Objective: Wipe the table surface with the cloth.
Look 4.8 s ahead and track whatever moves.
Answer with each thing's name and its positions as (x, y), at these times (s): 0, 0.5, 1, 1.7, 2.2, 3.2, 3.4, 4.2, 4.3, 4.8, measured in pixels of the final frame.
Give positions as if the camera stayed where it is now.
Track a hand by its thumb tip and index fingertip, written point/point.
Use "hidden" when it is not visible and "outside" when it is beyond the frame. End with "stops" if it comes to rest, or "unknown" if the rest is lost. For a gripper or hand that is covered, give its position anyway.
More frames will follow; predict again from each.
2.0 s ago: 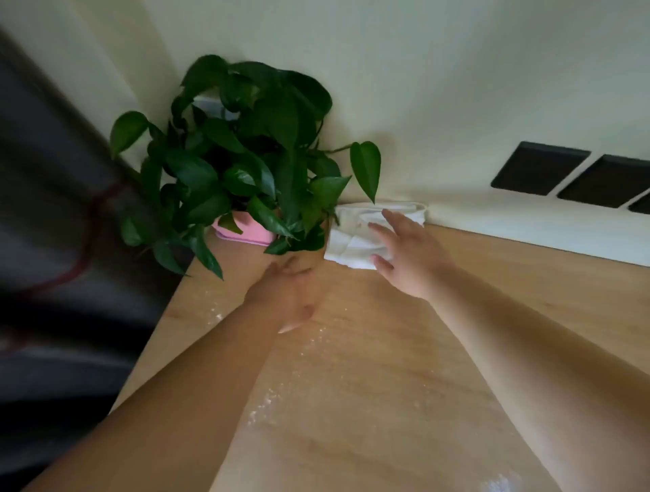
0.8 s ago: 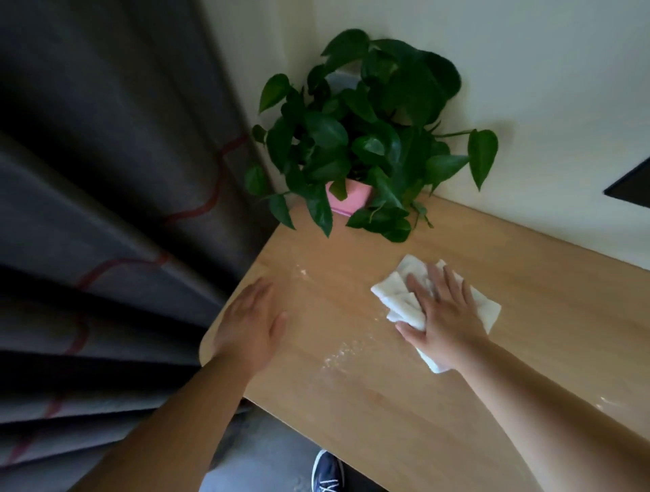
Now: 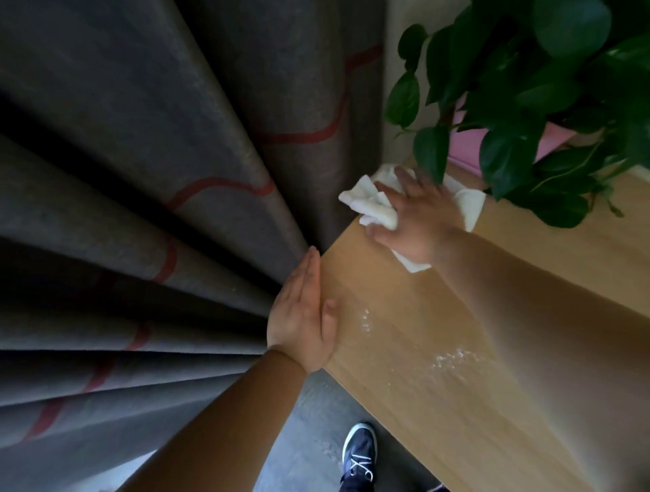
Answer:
white cloth: (406, 210) (407, 363) (552, 288) (552, 385) (616, 337) outside outside outside outside outside
left hand: (328, 297)/(313, 256) (350, 354)/(342, 311) (392, 313)/(383, 274) (453, 354)/(448, 311) (501, 362)/(499, 321) (579, 414)/(575, 366) (577, 413)/(576, 367) outside outside outside
right hand: (369, 226)/(378, 184) (379, 414)/(352, 369) (532, 297)/(543, 260) (561, 408)/(539, 368) (598, 380)/(581, 331) outside outside outside outside outside

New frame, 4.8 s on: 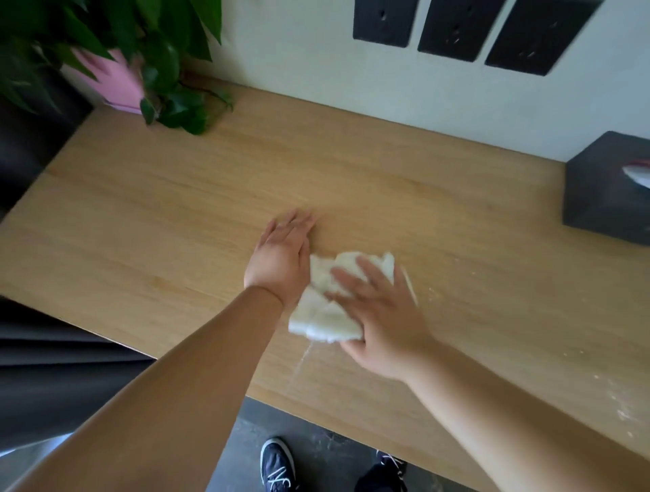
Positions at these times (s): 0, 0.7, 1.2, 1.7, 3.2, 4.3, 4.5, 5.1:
white cloth: (343, 296) (434, 190) (403, 355) (495, 194) (555, 335) (598, 485) outside (586, 488)
left hand: (300, 238)/(310, 215) (361, 227)/(362, 199) (385, 259)/(378, 225) (431, 244)/(427, 214) (467, 302)/(468, 263) (538, 345)/(541, 303) (536, 346)/(541, 303) (533, 340)/(530, 299)
right hand: (336, 332)/(328, 299) (419, 223)/(430, 187) (407, 375)/(395, 353) (480, 234)/(486, 189) (554, 372)/(549, 334) outside outside outside

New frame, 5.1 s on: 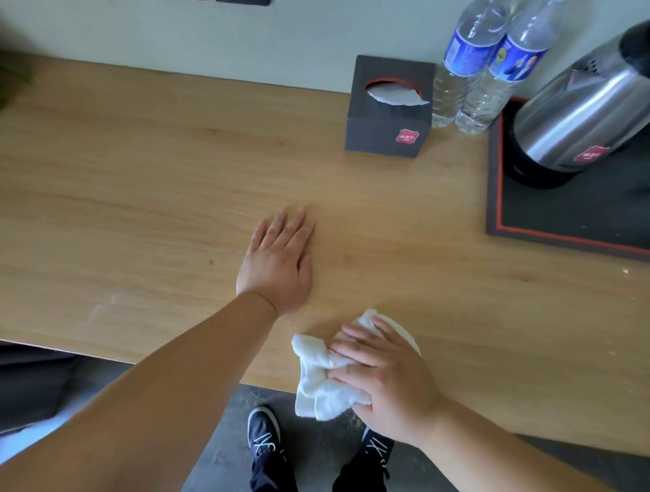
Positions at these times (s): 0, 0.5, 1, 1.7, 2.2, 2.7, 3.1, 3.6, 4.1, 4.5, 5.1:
white cloth: (340, 365) (357, 203) (309, 260) (203, 369) (248, 185) (72, 302) (220, 339) (385, 286) (380, 261) (390, 331) (455, 288)
left hand: (304, 254)/(308, 220) (298, 252)/(298, 222) (222, 230)/(227, 210) (170, 223)/(176, 194) (35, 266)/(32, 234) (30, 264)/(33, 232) (68, 270)/(61, 235) (273, 300)/(274, 259) (298, 287)/(299, 245) (321, 288)/(313, 243) (394, 284)/(391, 241)
right hand: (356, 404)/(333, 384) (354, 231)/(353, 214) (328, 276)/(313, 263) (205, 399)/(196, 378) (216, 209)/(245, 182) (52, 341)/(59, 320) (232, 372)/(213, 364) (391, 292)/(400, 303) (380, 297)/(370, 269) (407, 352)/(388, 335) (452, 324)/(435, 287)

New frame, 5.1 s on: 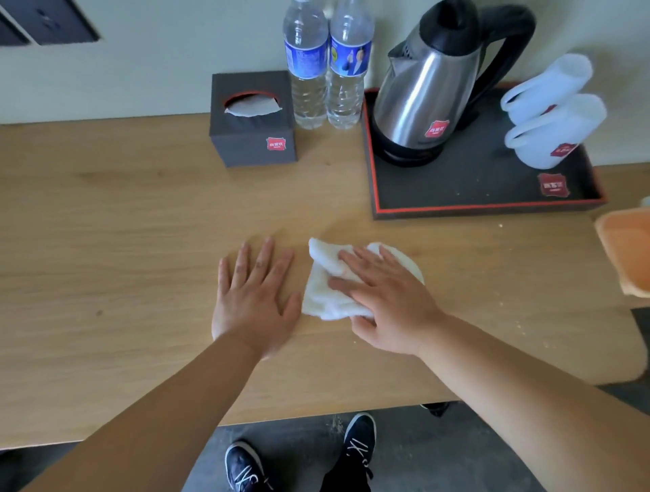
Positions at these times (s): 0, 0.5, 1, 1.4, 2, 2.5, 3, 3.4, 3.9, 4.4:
white cloth: (350, 279) (398, 249) (378, 384) (469, 262) (445, 335) (439, 258) (453, 386) (517, 229) (544, 356) (531, 297)
left hand: (295, 290)/(283, 248) (293, 292)/(284, 248) (294, 303)/(287, 265) (362, 323)/(356, 285) (360, 324)/(357, 282) (356, 324)/(354, 284) (364, 321)/(355, 285) (460, 301)/(442, 262) stops
right hand: (354, 315)/(333, 283) (409, 281)/(397, 251) (384, 418)/(375, 395) (469, 287)/(474, 271) (451, 366)/(428, 346) (445, 286)/(438, 261) (470, 395)/(441, 389) (529, 242)/(527, 234) (551, 384)/(551, 378) (542, 332)/(522, 296)

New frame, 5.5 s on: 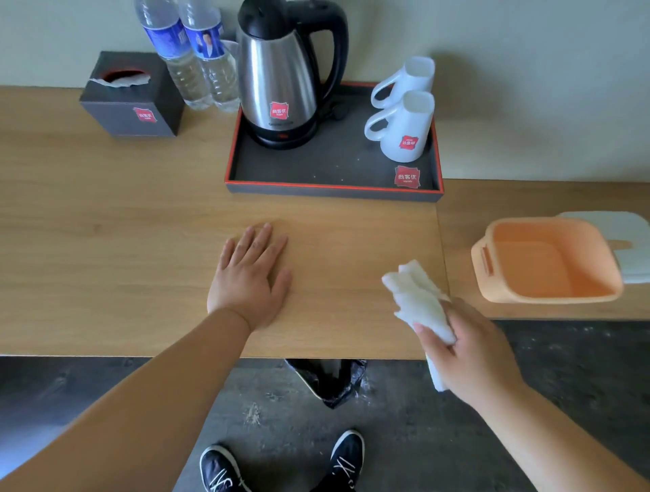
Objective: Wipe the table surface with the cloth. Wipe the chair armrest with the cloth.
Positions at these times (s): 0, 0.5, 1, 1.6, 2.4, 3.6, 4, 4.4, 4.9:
white cloth: (422, 308) (407, 250) (271, 292) (18, 323) outside hidden hidden hidden hidden
left hand: (285, 267)/(280, 234) (258, 273)/(257, 252) (57, 285)/(58, 254) outside outside unknown
right hand: (417, 323)/(418, 307) (382, 276)/(402, 238) (238, 304)/(265, 282) (7, 364)/outside outside unknown

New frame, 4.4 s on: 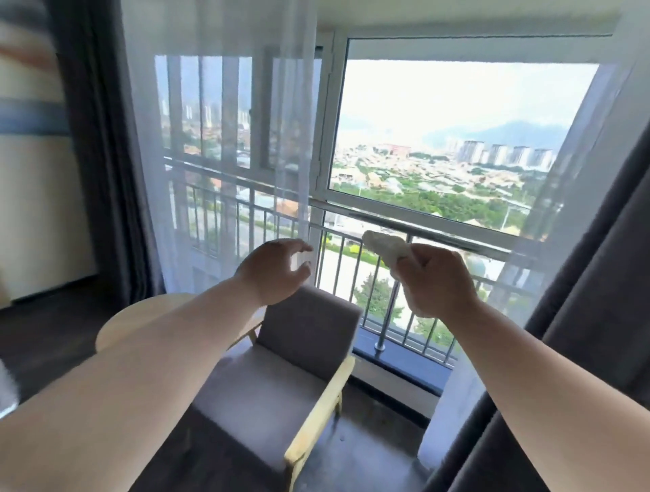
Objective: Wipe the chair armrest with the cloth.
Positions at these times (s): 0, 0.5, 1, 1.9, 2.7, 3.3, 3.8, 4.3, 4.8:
white cloth: (391, 254) (368, 229) (351, 222) (333, 326) (339, 370) (330, 381) (305, 427) (320, 398) (294, 443)
left hand: (309, 264)/(311, 250) (318, 236)/(318, 228) (318, 231)/(317, 225) (304, 321)/(308, 317) (308, 407)/(310, 395) (306, 410)/(309, 396) (291, 430)/(295, 412) (277, 439)/(282, 417) (278, 438)/(283, 417)
right hand: (402, 260)/(400, 266) (374, 231)/(373, 234) (356, 224)/(356, 229) (337, 328)/(339, 335) (333, 378)/(334, 372) (327, 389)/(328, 384) (301, 432)/(300, 435) (320, 402)/(317, 396) (293, 448)/(291, 452)

